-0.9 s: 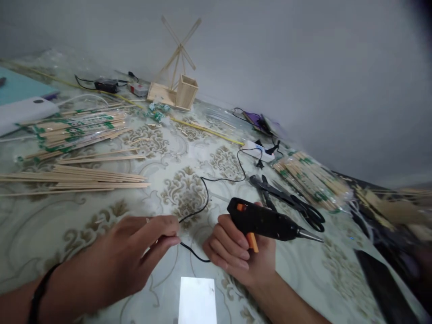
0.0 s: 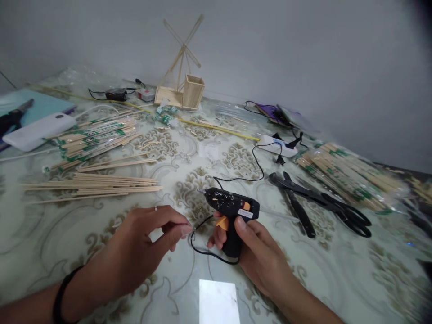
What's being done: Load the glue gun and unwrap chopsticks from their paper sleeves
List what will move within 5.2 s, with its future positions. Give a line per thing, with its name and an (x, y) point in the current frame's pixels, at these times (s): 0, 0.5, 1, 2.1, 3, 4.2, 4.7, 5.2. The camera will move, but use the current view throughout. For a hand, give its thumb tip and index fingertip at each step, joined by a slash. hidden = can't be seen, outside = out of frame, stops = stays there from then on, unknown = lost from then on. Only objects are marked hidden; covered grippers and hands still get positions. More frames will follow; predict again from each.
black hot glue gun: (233, 212) (235, 216) (230, 219) (225, 217) (224, 230) (222, 234) (226, 237) (221, 242)
small metal wire stand: (193, 233) (180, 214) (180, 212) (183, 207) (181, 213) (179, 214) (178, 210) (180, 216)
left hand: (183, 225)/(189, 234) (171, 208)/(175, 216) (172, 209)/(182, 210) (178, 211)/(182, 210) (173, 217)/(173, 223) (170, 218)/(169, 226) (171, 215)/(169, 224) (172, 218)/(173, 228)
right hand: (235, 215)/(218, 222) (232, 224)/(222, 240) (226, 227)/(220, 246) (221, 224)/(219, 247) (213, 240)/(210, 245) (209, 246)/(204, 250) (217, 239)/(207, 218) (218, 239)/(205, 220)

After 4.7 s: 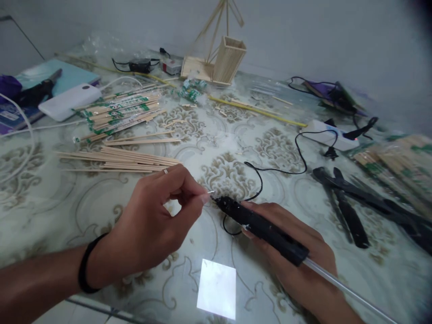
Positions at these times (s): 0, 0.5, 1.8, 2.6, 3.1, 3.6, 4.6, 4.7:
black hot glue gun: (261, 229) (257, 235) (261, 245) (264, 243) (269, 244) (275, 245) (249, 218) (248, 218)
small metal wire stand: (211, 193) (212, 200) (215, 209) (215, 208) (214, 215) (209, 200) (214, 198) (214, 199)
left hand: (202, 198)/(201, 207) (202, 201)/(205, 212) (203, 206)/(206, 223) (202, 206)/(208, 221) (201, 211)/(206, 227) (200, 200)/(201, 210) (194, 199)/(200, 210) (196, 201)/(202, 210)
right hand: (247, 229)/(238, 207) (250, 230)/(239, 209) (262, 236)/(245, 210) (266, 227)/(248, 213) unknown

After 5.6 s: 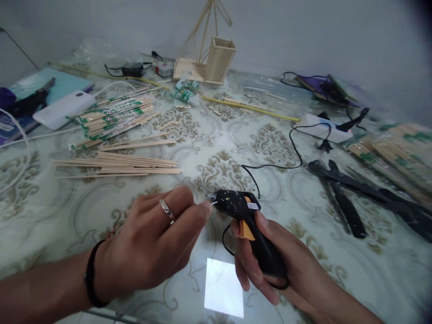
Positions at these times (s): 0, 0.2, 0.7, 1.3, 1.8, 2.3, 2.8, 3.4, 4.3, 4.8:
black hot glue gun: (246, 218) (247, 219) (275, 216) (274, 256) (273, 256) (272, 250) (271, 250) (271, 248) (277, 239) (277, 241)
small metal wire stand: (213, 202) (215, 202) (203, 198) (224, 237) (227, 243) (226, 239) (224, 239) (224, 236) (222, 234) (222, 240)
left hand: (196, 212)/(202, 216) (194, 215)/(203, 217) (198, 190)/(192, 198) (218, 226)/(223, 237) (217, 226)/(223, 244) (209, 224)/(214, 242) (210, 227)/(210, 243) (207, 219)/(213, 237) (201, 220)/(214, 239) (203, 227)/(212, 246)
right hand: (251, 208)/(241, 248) (251, 209)/(237, 247) (253, 224)/(242, 210) (264, 240)/(245, 228) (261, 241)/(242, 225) (255, 236)/(242, 215) (250, 236)/(238, 216) (266, 243)/(237, 222) (273, 244)/(244, 216) (282, 251)/(243, 220)

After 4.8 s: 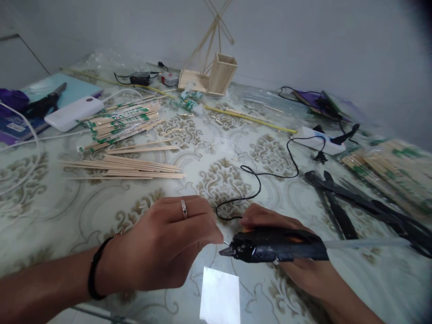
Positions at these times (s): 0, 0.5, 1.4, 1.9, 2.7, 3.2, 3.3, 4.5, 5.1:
black hot glue gun: (277, 246) (276, 248) (273, 265) (273, 264) (274, 259) (272, 268) (273, 268) (271, 265) (275, 260)
small metal wire stand: (226, 243) (227, 247) (235, 266) (235, 270) (233, 252) (237, 265) (237, 266) (236, 271) (234, 256)
left hand: (208, 230)/(216, 249) (205, 236)/(217, 253) (223, 241)/(234, 267) (226, 243)/(234, 272) (222, 232)/(229, 252) (227, 245)/(229, 261) (227, 245)/(229, 262) (229, 248)/(233, 272) (225, 239)/(228, 259)
right hand: (281, 255)/(245, 225) (283, 260)/(244, 231) (265, 262)/(238, 244) (267, 261)/(239, 244) (274, 258)/(239, 239) (272, 262)/(241, 245) (269, 261)/(240, 245) (259, 258)/(233, 238) (261, 252)/(242, 236)

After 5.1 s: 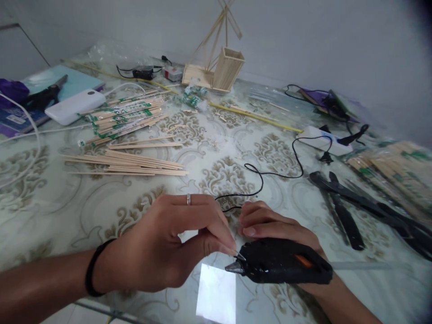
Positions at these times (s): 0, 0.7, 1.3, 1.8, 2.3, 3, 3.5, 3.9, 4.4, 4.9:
black hot glue gun: (281, 261) (277, 254) (275, 254) (278, 268) (278, 269) (280, 263) (287, 259) (270, 202) (233, 231) (232, 236)
small metal wire stand: (240, 257) (237, 256) (235, 241) (239, 251) (240, 253) (234, 243) (216, 233) (206, 193) (214, 190) (218, 200)
left hand: (230, 239)/(234, 260) (222, 238)/(225, 261) (216, 229)/(223, 246) (230, 237)/(231, 247) (232, 237)/(230, 251) (230, 237)/(233, 245) (216, 216)/(219, 226) (201, 184)/(200, 189) (201, 183)/(206, 191) (203, 194)/(212, 202)
right hand: (265, 253)/(246, 236) (287, 266)/(242, 234) (277, 261)/(240, 232) (260, 249)/(247, 237) (263, 252)/(247, 239) (265, 250)/(251, 232) (282, 254)/(260, 227) (270, 224)/(252, 200) (254, 243)/(241, 224) (256, 250)/(242, 230)

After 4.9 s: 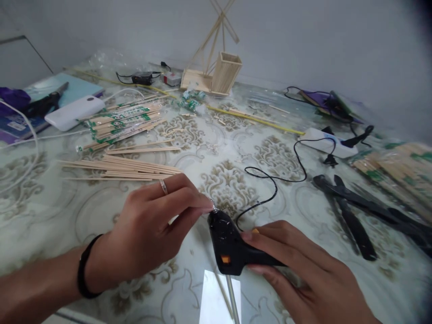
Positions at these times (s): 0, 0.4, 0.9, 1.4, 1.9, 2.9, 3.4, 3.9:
black hot glue gun: (231, 246) (229, 244) (226, 242) (226, 242) (225, 241) (228, 237) (228, 242) (226, 241)
small metal wire stand: (214, 208) (213, 210) (211, 209) (211, 208) (210, 208) (209, 201) (213, 206) (212, 205)
right hand: (257, 262)/(241, 240) (255, 263)/(237, 244) (255, 256)/(235, 242) (255, 256)/(236, 242) (254, 256)/(234, 242) (257, 249)/(239, 234) (258, 253)/(239, 238) (256, 256)/(235, 238)

